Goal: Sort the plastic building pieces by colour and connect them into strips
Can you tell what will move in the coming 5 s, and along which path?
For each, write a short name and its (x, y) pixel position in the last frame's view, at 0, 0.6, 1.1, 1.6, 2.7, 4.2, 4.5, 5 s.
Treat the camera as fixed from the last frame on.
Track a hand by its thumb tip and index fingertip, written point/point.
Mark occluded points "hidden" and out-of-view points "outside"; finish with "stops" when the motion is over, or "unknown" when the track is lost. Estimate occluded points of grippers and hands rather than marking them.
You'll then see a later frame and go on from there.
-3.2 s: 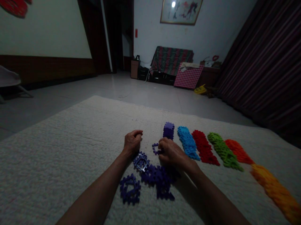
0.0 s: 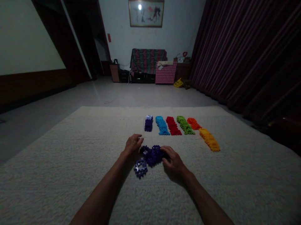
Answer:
purple square frame piece: (145, 151) (145, 151) (145, 151) (145, 151) (145, 151) (143, 142) (145, 140) (146, 139)
left hand: (143, 141)/(143, 137) (139, 138)/(141, 136) stops
right hand: (165, 159)/(159, 150) (169, 157)/(163, 147) (164, 154)/(156, 145) (164, 154)/(157, 144) (149, 142)/(147, 141) (147, 140)/(146, 141) (150, 141)/(148, 140) (149, 143)/(146, 139)

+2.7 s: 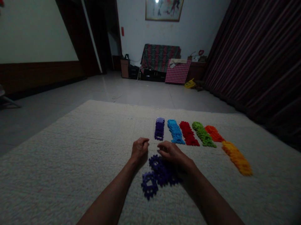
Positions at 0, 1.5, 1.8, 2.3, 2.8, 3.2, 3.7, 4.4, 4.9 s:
purple square frame piece: (155, 162) (153, 151) (156, 149) (156, 147) (159, 137) hidden hidden hidden hidden
purple square frame piece: hidden (153, 162) (153, 162) (153, 162) (153, 162) (153, 162) (153, 162) (159, 140) (160, 141)
right hand: (160, 151)/(157, 148) (158, 149)/(157, 149) (161, 150)/(159, 148) (159, 152)/(156, 147) (161, 142)/(159, 137) (159, 149)/(155, 147) (156, 158)/(154, 158) (162, 138)/(161, 135) (162, 146)/(160, 135)

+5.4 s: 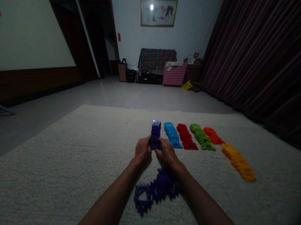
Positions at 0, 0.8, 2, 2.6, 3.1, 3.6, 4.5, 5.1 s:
purple square frame piece: hidden hidden hidden hidden hidden (154, 162) (153, 158) (155, 146)
bunch of purple toothed pieces: (164, 185) (164, 185) (158, 172) (159, 169) (160, 174) (163, 174) (169, 175) (169, 175)
left hand: (148, 146)/(152, 137) (146, 142)/(148, 135) (153, 181)/(156, 163) (151, 179)/(155, 159) unknown
right hand: (158, 149)/(156, 140) (162, 147)/(160, 141) (164, 180)/(159, 164) (166, 175)/(162, 157) (169, 181)/(159, 165) (160, 155)/(156, 156) (159, 163)/(150, 158) (159, 146)/(156, 138)

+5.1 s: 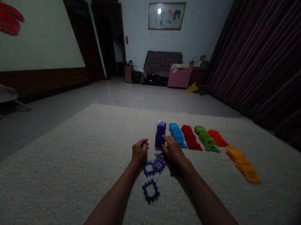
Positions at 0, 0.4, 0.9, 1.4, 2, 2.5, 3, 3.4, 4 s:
purple square frame piece: (150, 168) (150, 168) (150, 168) (150, 168) (150, 168) (148, 168) (160, 147) (161, 146) (160, 148)
small purple toothed piece: (159, 164) (159, 164) (159, 165) (161, 152) (160, 156) (160, 156) (160, 156) (164, 160) (161, 160)
left hand: (146, 144)/(148, 140) (146, 144)/(148, 140) (146, 144)/(149, 140) (146, 144)/(149, 140) (147, 144)/(149, 140) (145, 142)/(146, 139) (147, 144)/(149, 141) (157, 156)/(159, 158) (148, 143)/(150, 143)
right hand: (164, 144)/(161, 137) (165, 168)/(155, 157) (164, 170)/(157, 160) (166, 149)/(163, 149) (166, 153)/(165, 153) (154, 172)/(148, 170) (165, 143)/(161, 142) (168, 143)/(163, 141) (164, 151)/(160, 151)

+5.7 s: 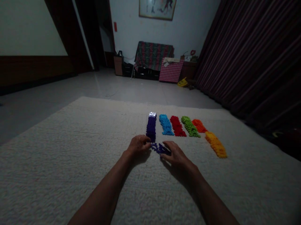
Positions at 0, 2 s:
small purple toothed piece: (155, 147) (160, 157)
left hand: (149, 143)/(151, 142) (153, 153)/(153, 147)

